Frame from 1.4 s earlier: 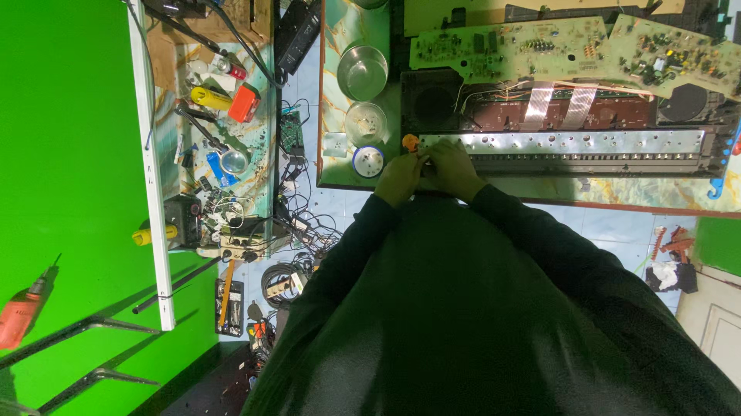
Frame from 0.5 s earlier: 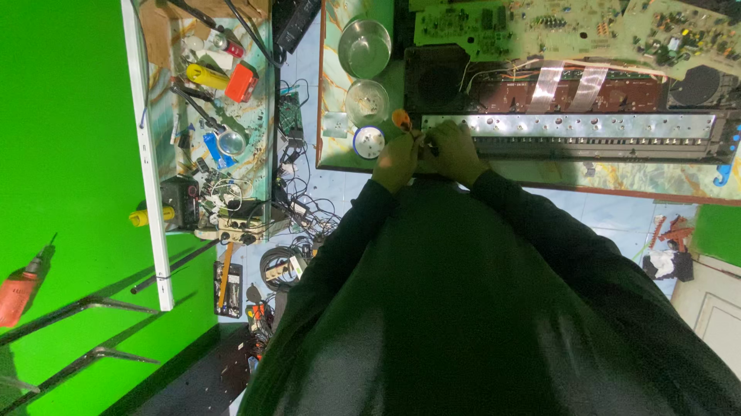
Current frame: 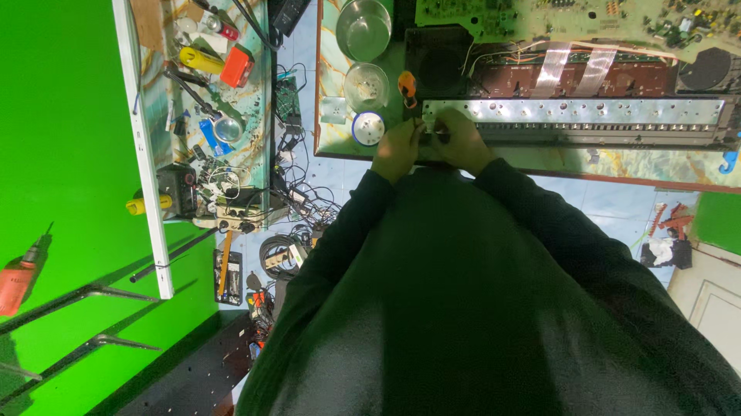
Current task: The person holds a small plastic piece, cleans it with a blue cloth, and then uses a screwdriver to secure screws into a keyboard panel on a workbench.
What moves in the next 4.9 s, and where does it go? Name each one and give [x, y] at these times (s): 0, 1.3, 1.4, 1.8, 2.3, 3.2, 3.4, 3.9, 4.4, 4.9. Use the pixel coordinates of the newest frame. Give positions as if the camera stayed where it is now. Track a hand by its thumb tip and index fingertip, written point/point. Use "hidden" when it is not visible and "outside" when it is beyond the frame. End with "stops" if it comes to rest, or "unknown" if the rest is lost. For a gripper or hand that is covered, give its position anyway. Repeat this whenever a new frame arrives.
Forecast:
orange and black screwdriver: [409, 96] [403, 64] [394, 66] [359, 67] [351, 65] [402, 85] [401, 83] [401, 113] [409, 125] [395, 137]
left hand: [420, 130]/[420, 124] [398, 131]/[404, 123] [389, 131]/[396, 126] [352, 132]/[362, 130] [337, 132]/[351, 135] [362, 144]/[364, 142] [360, 141]/[361, 140] [359, 145]/[360, 150] [369, 146]/[366, 155] [363, 155]/[358, 161]
right hand: [434, 137]/[435, 121] [412, 127]/[415, 125] [402, 128]/[406, 128] [367, 133]/[371, 131] [356, 138]/[358, 133] [363, 146]/[368, 146] [363, 144]/[367, 140] [363, 150]/[368, 156] [374, 163]/[381, 161] [373, 174]/[381, 169]

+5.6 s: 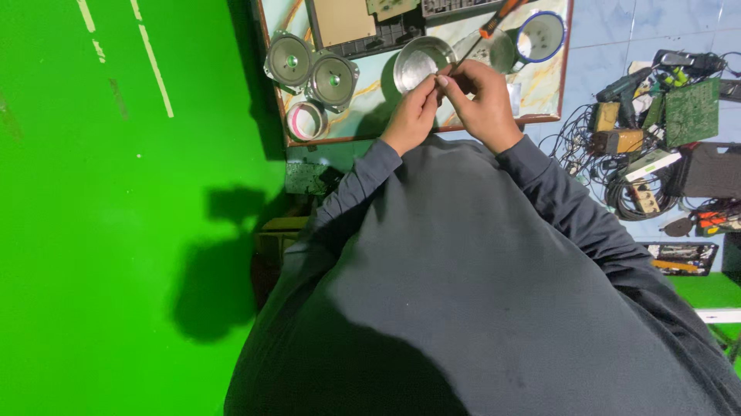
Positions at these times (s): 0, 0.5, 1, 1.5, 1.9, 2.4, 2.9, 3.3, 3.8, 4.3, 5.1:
orange and black screwdriver: [489, 28] [500, 70] [498, 93] [495, 120] [513, 125] [528, 110] outside outside outside outside outside
left hand: [436, 90]/[445, 80] [423, 99]/[428, 87] [414, 104]/[422, 78] [400, 117]/[404, 88] [404, 125]/[397, 109] [403, 117]/[391, 100] [399, 38]/[398, 13] outside outside outside outside
right hand: [441, 80]/[445, 79] [432, 93]/[430, 84] [427, 101]/[424, 92] [413, 120]/[407, 111] [406, 139]/[403, 129] [393, 130]/[394, 122] [396, 34]/[389, 27] outside outside outside outside

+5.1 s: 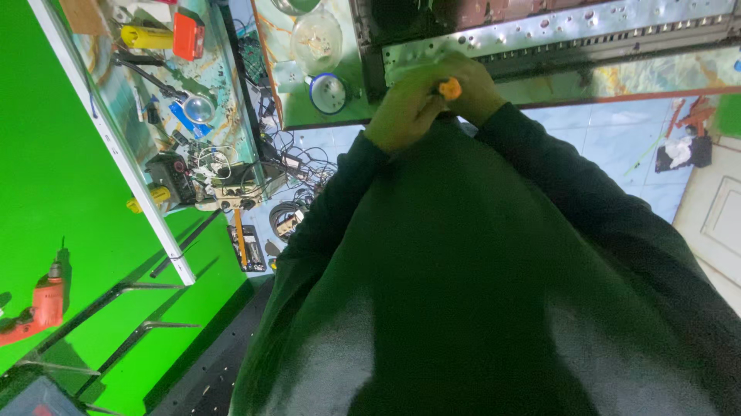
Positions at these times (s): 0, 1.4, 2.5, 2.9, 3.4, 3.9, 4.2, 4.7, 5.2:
left hand: [446, 100]/[452, 74] [439, 92]/[437, 65] [448, 94]/[444, 69] [443, 94]/[441, 66] [451, 100]/[452, 77] [453, 102]/[459, 73] stops
right hand: [429, 93]/[427, 78] [435, 93]/[451, 71] [445, 99]/[452, 74] [450, 103]/[450, 71] [449, 99]/[459, 69] [457, 97]/[450, 77] [451, 99]/[453, 77] [461, 101]/[450, 79] [455, 96]/[454, 71]

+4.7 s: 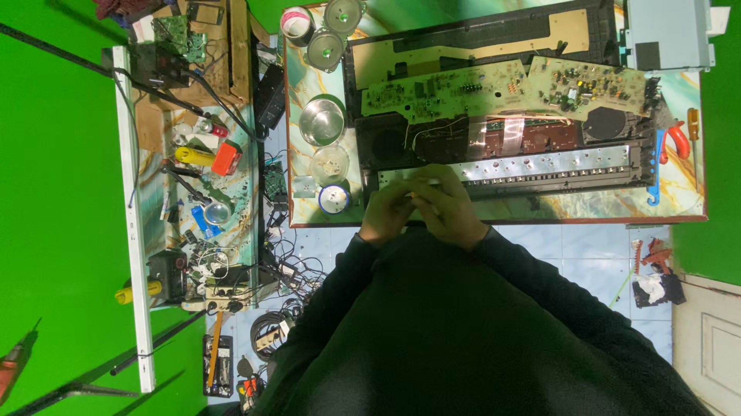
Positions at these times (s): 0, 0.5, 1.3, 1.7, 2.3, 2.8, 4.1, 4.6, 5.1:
right hand: [418, 201]/[410, 185] [414, 198]/[413, 182] [415, 200]/[415, 185] [415, 204]/[410, 189] [413, 195]/[412, 183] [414, 198]/[409, 183] [438, 181]/[422, 165] [418, 207]/[424, 199] [419, 203]/[421, 197]

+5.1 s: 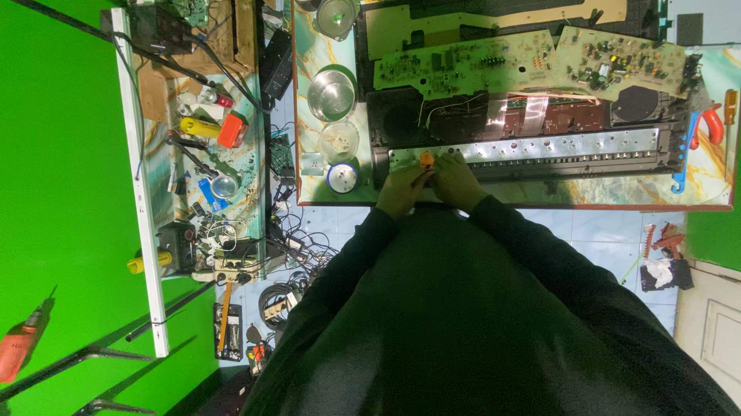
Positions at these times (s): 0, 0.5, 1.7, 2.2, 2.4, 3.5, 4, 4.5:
orange and black screwdriver: [426, 159] [420, 158] [344, 124] [261, 152] [255, 154] [264, 113] [302, 146] [319, 173]
left hand: [431, 174]/[428, 171] [427, 173]/[427, 170] [354, 183]/[355, 180] [279, 213]/[283, 204] [274, 214]/[279, 209] [241, 169]/[241, 175] [256, 180]/[257, 183] [280, 211]/[281, 214]
right hand: [429, 179]/[430, 173] [427, 177]/[430, 170] [364, 183]/[365, 175] [279, 208]/[282, 203] [273, 212]/[276, 209] [226, 184]/[231, 178] [238, 190]/[245, 189] [272, 226]/[278, 222]

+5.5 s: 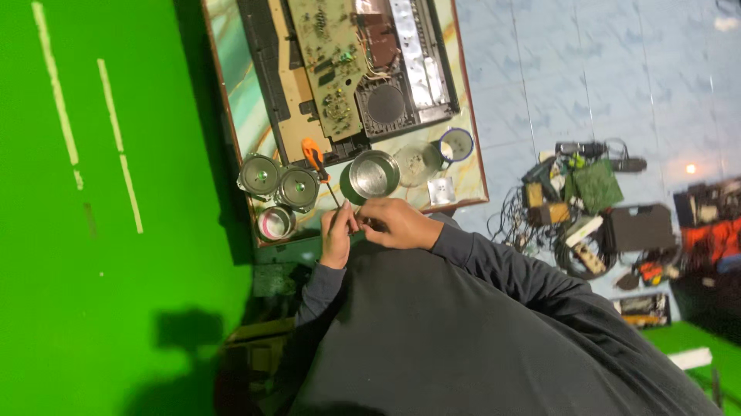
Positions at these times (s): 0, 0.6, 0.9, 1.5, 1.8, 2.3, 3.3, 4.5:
orange and black screwdriver: [320, 168] [314, 171] [371, 140] [423, 118] [429, 116] [425, 105] [501, 146] [476, 140]
left hand: [344, 202]/[351, 227] [339, 204]/[347, 228] [389, 189]/[392, 206] [426, 161]/[438, 160] [427, 164]/[437, 162] [424, 153]/[432, 161] [448, 177]/[457, 167] [442, 160]/[445, 159]
right hand: [366, 231]/[363, 223] [369, 238]/[363, 227] [411, 208]/[411, 201] [458, 164]/[463, 160] [447, 167]/[452, 163] [447, 156]/[450, 150] [469, 174]/[468, 163] [459, 159]/[459, 151]

